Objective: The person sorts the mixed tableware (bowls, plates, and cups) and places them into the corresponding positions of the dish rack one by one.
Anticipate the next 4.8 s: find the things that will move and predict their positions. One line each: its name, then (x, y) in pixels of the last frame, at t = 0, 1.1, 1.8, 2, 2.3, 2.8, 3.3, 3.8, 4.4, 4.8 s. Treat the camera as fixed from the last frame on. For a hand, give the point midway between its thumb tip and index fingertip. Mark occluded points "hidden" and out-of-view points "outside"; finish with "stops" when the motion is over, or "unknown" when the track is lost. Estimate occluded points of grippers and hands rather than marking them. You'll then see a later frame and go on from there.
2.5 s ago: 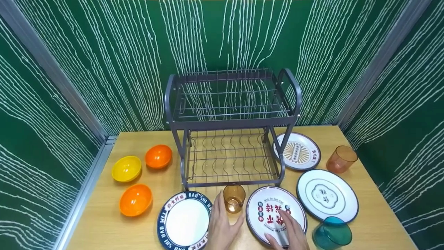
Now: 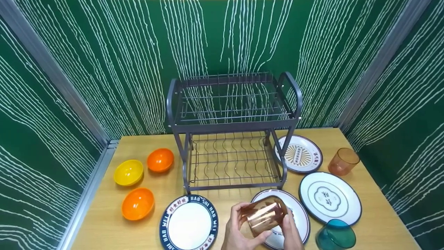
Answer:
amber translucent cup: (264, 215) (253, 212) (255, 165) (257, 151) (256, 143) (255, 138) (253, 138) (250, 140) stops
left hand: (268, 215) (262, 212) (249, 208) (249, 213) (247, 221) (245, 229) (244, 230) (240, 228) (223, 222) (204, 216)

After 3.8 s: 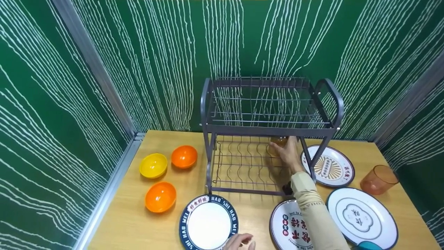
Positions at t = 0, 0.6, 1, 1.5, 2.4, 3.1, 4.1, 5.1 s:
orange bowl: (161, 197) (161, 197) (161, 197) (161, 197) (160, 197) (161, 199) (188, 205) (242, 216)
left hand: (262, 237) (244, 228) (226, 219) (183, 206) (154, 203) (154, 204) (182, 197) (244, 207)
right hand: (288, 132) (286, 132) (286, 132) (287, 131) (282, 141) (277, 150) (273, 181) (258, 198)

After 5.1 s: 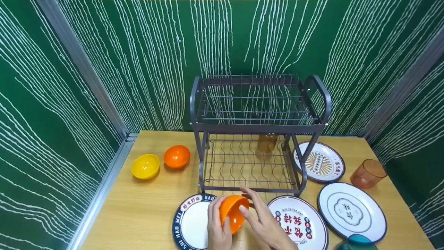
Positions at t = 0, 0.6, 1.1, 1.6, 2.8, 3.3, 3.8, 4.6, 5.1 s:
orange bowl: (234, 213) (240, 212) (243, 211) (240, 201) (223, 166) (217, 166) stops
left hand: (236, 204) (249, 205) (252, 207) (248, 203) (170, 183) (151, 182) (145, 175) (145, 172) (142, 171)
right hand: (249, 195) (250, 197) (252, 200) (249, 191) (233, 160) (227, 160) (223, 161) (219, 161) (218, 161)

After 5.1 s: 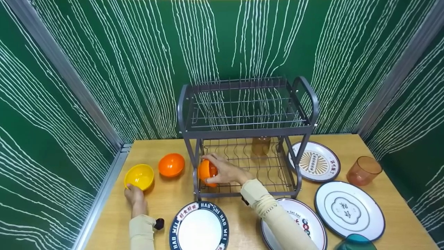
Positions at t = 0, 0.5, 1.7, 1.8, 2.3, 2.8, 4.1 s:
yellow bowl: (139, 178) (138, 180) (156, 185) (158, 186) (178, 194) (202, 198) (232, 197)
left hand: (137, 182) (134, 184) (146, 185) (148, 186) (172, 187) (200, 190) (243, 200)
right hand: (212, 168) (212, 166) (225, 164) (226, 165) (233, 179) (239, 187) (246, 188)

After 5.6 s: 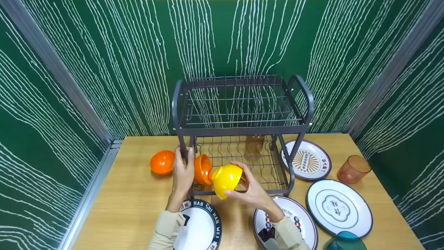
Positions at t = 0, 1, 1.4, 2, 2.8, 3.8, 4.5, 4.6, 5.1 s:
yellow bowl: (227, 181) (217, 170) stops
right hand: (238, 176) (227, 166) (224, 166) (222, 164) (221, 164) (238, 174) (270, 194) (277, 198) (304, 209)

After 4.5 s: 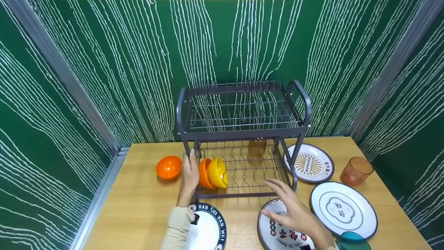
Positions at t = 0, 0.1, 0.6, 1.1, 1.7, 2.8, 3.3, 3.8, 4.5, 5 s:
teal translucent cup: (352, 242) (352, 242) (352, 242) (352, 242) (349, 247) (351, 236) (336, 225) (315, 216) (288, 210) (281, 210)
left hand: (205, 152) (205, 152) (205, 152) (204, 153) (204, 155) (195, 161) (213, 173) (236, 181) (270, 193) (279, 196)
right hand: (273, 195) (280, 198) (307, 210) (336, 229) (346, 238) (357, 224) (346, 212) (327, 205) (301, 201) (296, 202)

